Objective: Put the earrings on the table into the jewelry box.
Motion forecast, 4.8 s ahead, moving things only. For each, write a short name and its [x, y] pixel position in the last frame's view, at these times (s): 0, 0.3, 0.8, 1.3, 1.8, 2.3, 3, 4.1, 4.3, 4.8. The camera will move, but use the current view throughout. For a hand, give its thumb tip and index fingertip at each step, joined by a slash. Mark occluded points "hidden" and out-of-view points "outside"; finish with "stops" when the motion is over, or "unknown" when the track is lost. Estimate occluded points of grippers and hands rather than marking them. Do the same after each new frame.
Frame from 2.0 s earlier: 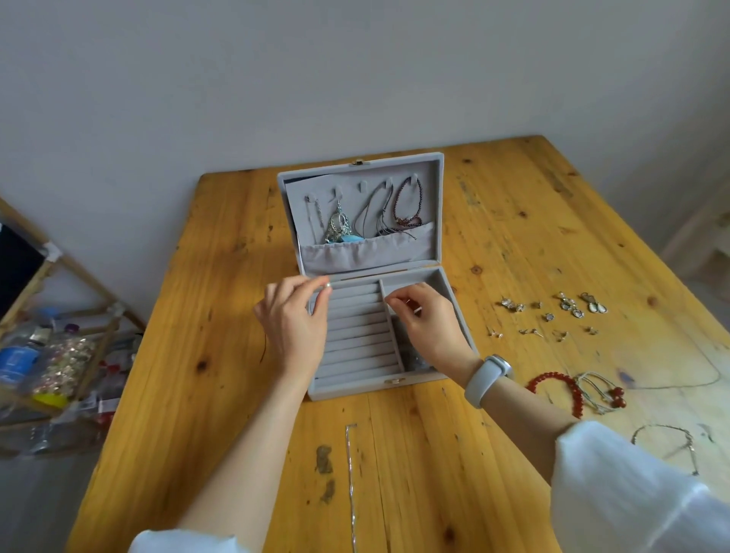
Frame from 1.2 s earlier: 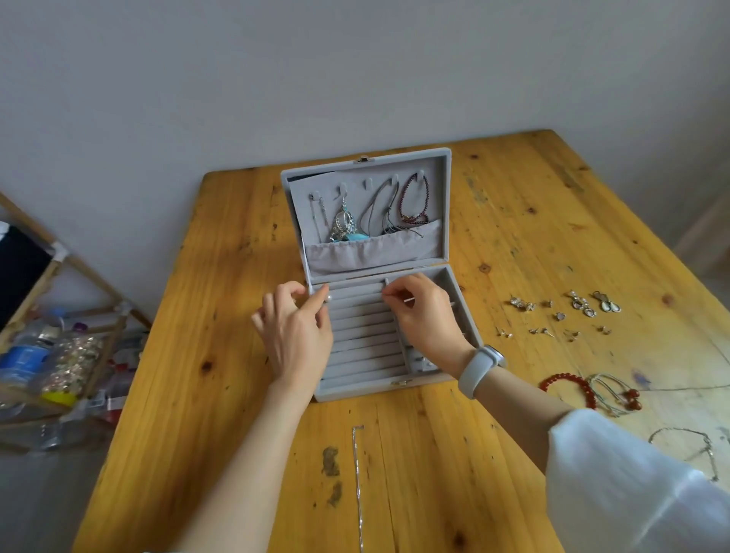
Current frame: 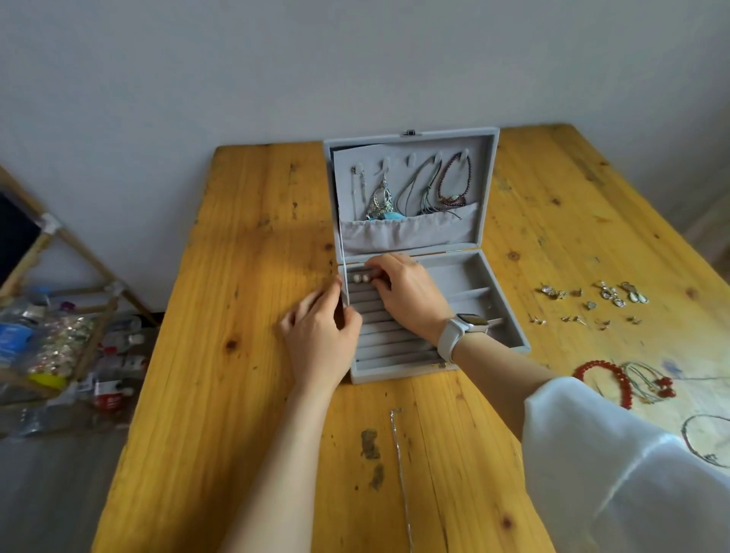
round crystal earring: [546, 290] [546, 290] [546, 290] [559, 279] [390, 286] [394, 274] hidden [390, 278] stops
round crystal earring: [558, 294] [558, 294] [558, 294] [625, 275] [488, 292] [463, 293] [468, 290] [467, 292] [458, 286] [407, 268]
left hand: [348, 308]/[339, 281] [357, 304]/[345, 284] [530, 284]/[530, 263] [563, 269]/[553, 266] [391, 286]/[395, 276] [387, 266]/[388, 263] [384, 268]/[384, 267] [378, 268]/[384, 260] [388, 281]/[390, 275] [369, 292]/[380, 267]
right hand: [380, 277]/[368, 261] [455, 284]/[442, 269] [568, 290]/[570, 273] [624, 276]/[625, 278] [489, 291]/[486, 286] [468, 290]/[462, 283] [473, 289]/[463, 278] [472, 290]/[463, 277] [461, 283]/[456, 271] [409, 263]/[410, 264]

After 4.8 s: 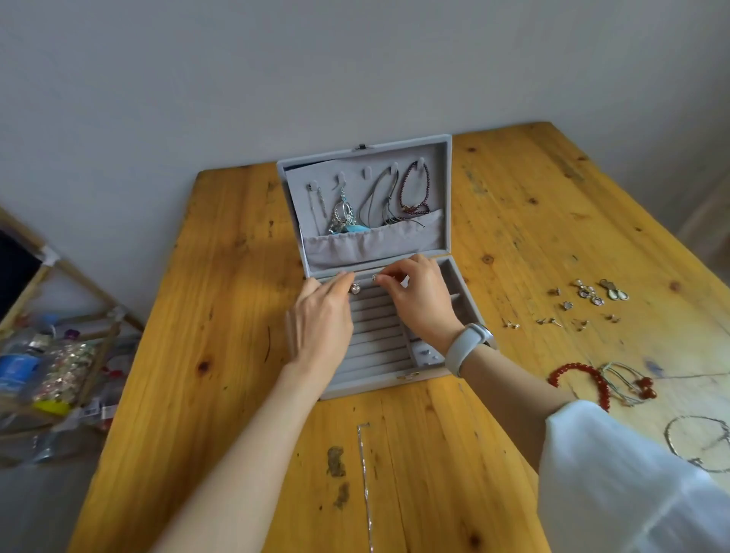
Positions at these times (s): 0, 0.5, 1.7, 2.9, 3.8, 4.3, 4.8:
round crystal earring: [375, 279] [356, 287] [359, 287] [366, 287] stops
silver dangle earring: [582, 290] [582, 290] [582, 290] [582, 290] [499, 370] [428, 439] [396, 512]
silver dangle earring: [595, 298] [595, 298] [595, 298] [595, 298] [578, 283] [435, 445] [407, 529]
left hand: [339, 305]/[348, 280] [335, 317]/[348, 292] [336, 312]/[349, 290] [494, 317]/[505, 298] [536, 290]/[536, 276] [429, 464]/[439, 446] [389, 525]/[397, 531]
right hand: [378, 274]/[380, 274] [363, 279]/[374, 280] [367, 276]/[374, 272] [536, 316]/[521, 310] [588, 269]/[577, 268] [436, 443]/[425, 430] [407, 522]/[388, 492]

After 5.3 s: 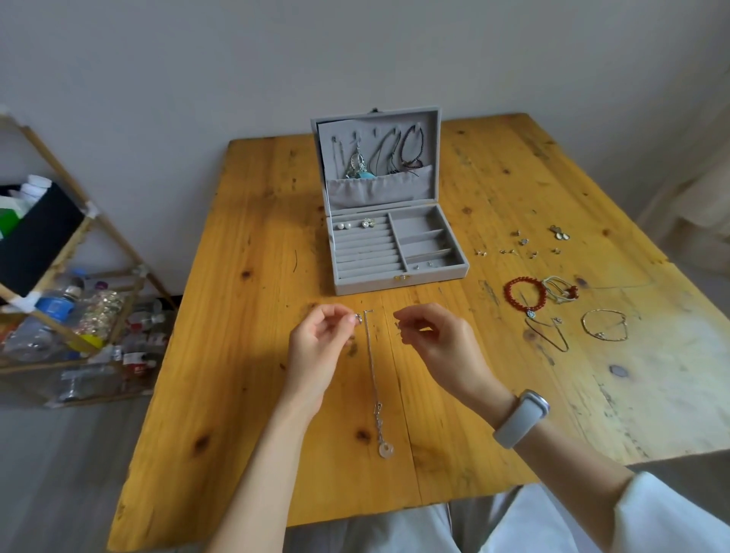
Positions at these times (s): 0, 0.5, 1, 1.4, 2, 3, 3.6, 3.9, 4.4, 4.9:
silver dangle earring: [358, 319] [330, 263] [353, 270] [348, 265] [344, 264] [343, 256] stops
silver dangle earring: [399, 327] [398, 275] [392, 261] [395, 260] [390, 257] [390, 258] [359, 259] stops
left hand: [352, 319]/[355, 315] [326, 255]/[332, 244] [348, 259]/[359, 258] [343, 249]/[353, 250] [339, 247]/[349, 246] [347, 262]/[347, 263] [337, 259]/[344, 253] [337, 261]/[342, 256] [336, 265]/[343, 256] [339, 271]/[341, 263]
right hand: [407, 328]/[391, 314] [397, 261]/[390, 258] [396, 253]/[383, 248] [398, 247]/[387, 243] [395, 247]/[386, 244] [394, 248]/[385, 244] [359, 245]/[354, 246] stops

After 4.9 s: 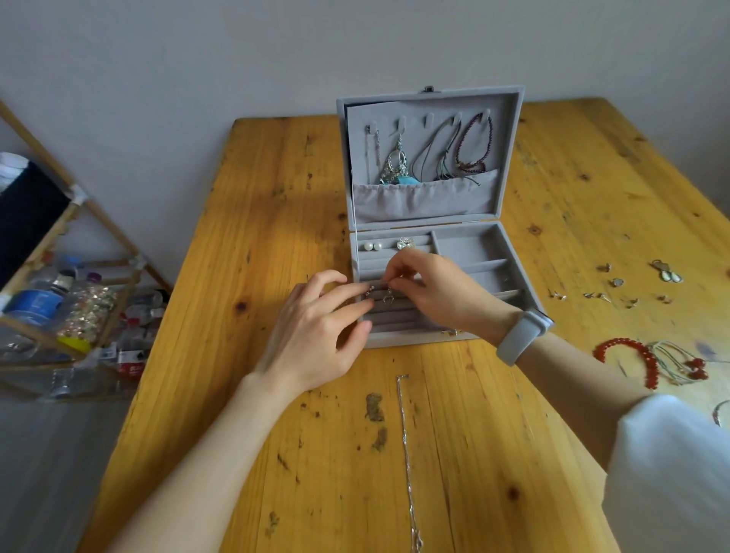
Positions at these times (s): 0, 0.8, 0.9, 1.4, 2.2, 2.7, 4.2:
left hand: [365, 318]/[368, 302] [365, 317]/[366, 303] [364, 317]/[367, 302] [350, 303]/[353, 286] [370, 319]/[374, 306] [367, 319]/[372, 304] [364, 310]/[355, 296]
right hand: [392, 280]/[385, 281] [384, 282]/[376, 281] [386, 283]/[379, 280] [384, 291]/[378, 294] [378, 278]/[370, 282] [386, 272]/[369, 266] [419, 290]/[392, 273]

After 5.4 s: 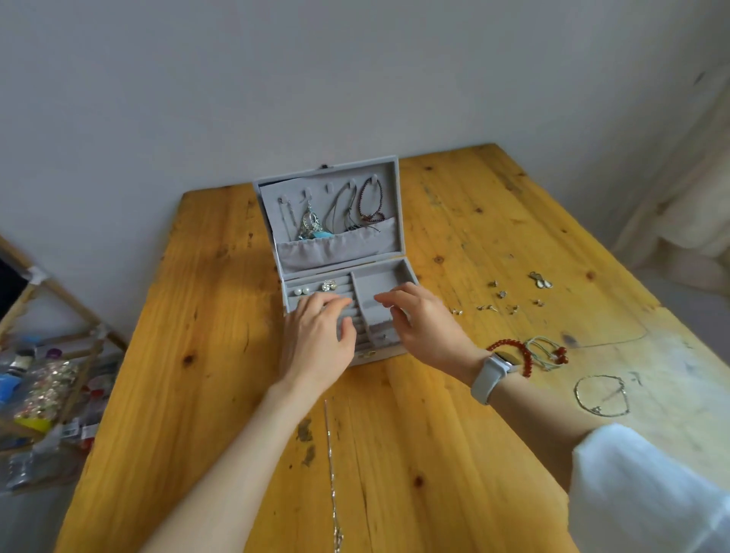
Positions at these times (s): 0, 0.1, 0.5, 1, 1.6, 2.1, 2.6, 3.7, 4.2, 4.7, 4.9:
teardrop earring: [538, 280] [538, 280] [511, 292] [466, 310] [391, 467] [305, 406] [281, 344] [335, 343] [338, 338] [338, 336] [339, 330]
teardrop earring: [546, 283] [546, 283] [530, 291] [500, 305] [399, 475] [374, 387] [347, 341] [355, 330] [362, 325] [356, 334] [356, 330]
left hand: [345, 314]/[347, 299] [397, 301]/[400, 284] [469, 290]/[459, 270] [465, 298]/[478, 289] [392, 469]/[391, 450] [304, 411]/[308, 396] [278, 344]/[282, 338] [332, 332]/[338, 331] [334, 329]/[339, 328] [336, 318]/[342, 321] [335, 312]/[342, 312]
right hand: [394, 304]/[374, 293] [444, 293]/[428, 284] [533, 274]/[531, 263] [499, 285]/[502, 281] [396, 458]/[395, 462] [378, 372]/[378, 376] [346, 327]/[345, 327] [348, 320]/[349, 325] [359, 312]/[359, 321] [354, 314]/[351, 320] [351, 310]/[351, 318]

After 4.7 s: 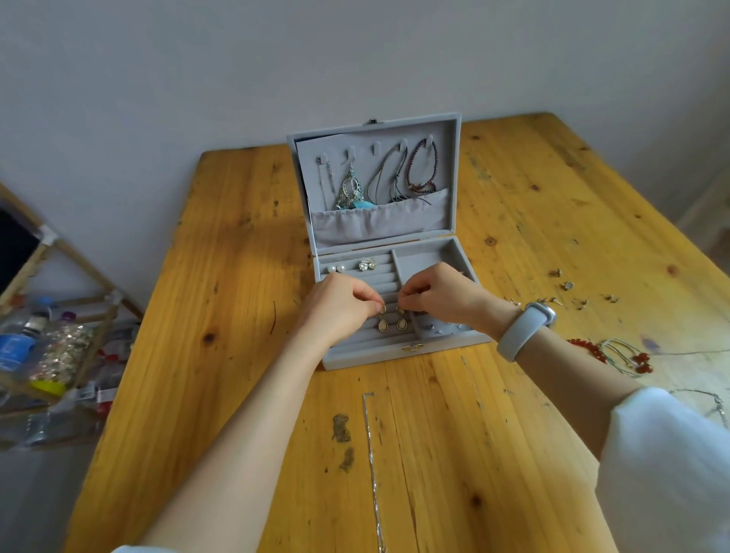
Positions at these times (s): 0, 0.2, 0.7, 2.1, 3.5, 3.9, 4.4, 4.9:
teardrop earring: [382, 323] [382, 315] [381, 312] stops
tiny stud earrings: [513, 303] [513, 303] [513, 303] [513, 303] [431, 352] [391, 372] [387, 370] [403, 394]
left hand: [380, 302]/[388, 305] [378, 294]/[384, 295] [365, 299]/[363, 307] [387, 317]/[381, 289] [422, 366]/[435, 346] [388, 379]/[388, 365] [379, 372]/[381, 369] [351, 365]/[351, 358]
right hand: [400, 299]/[396, 304] [396, 293]/[395, 302] [397, 287]/[399, 306] [419, 324]/[406, 313] [436, 349]/[434, 355] [388, 364]/[388, 377] [392, 366]/[382, 374] [411, 385]/[397, 377]

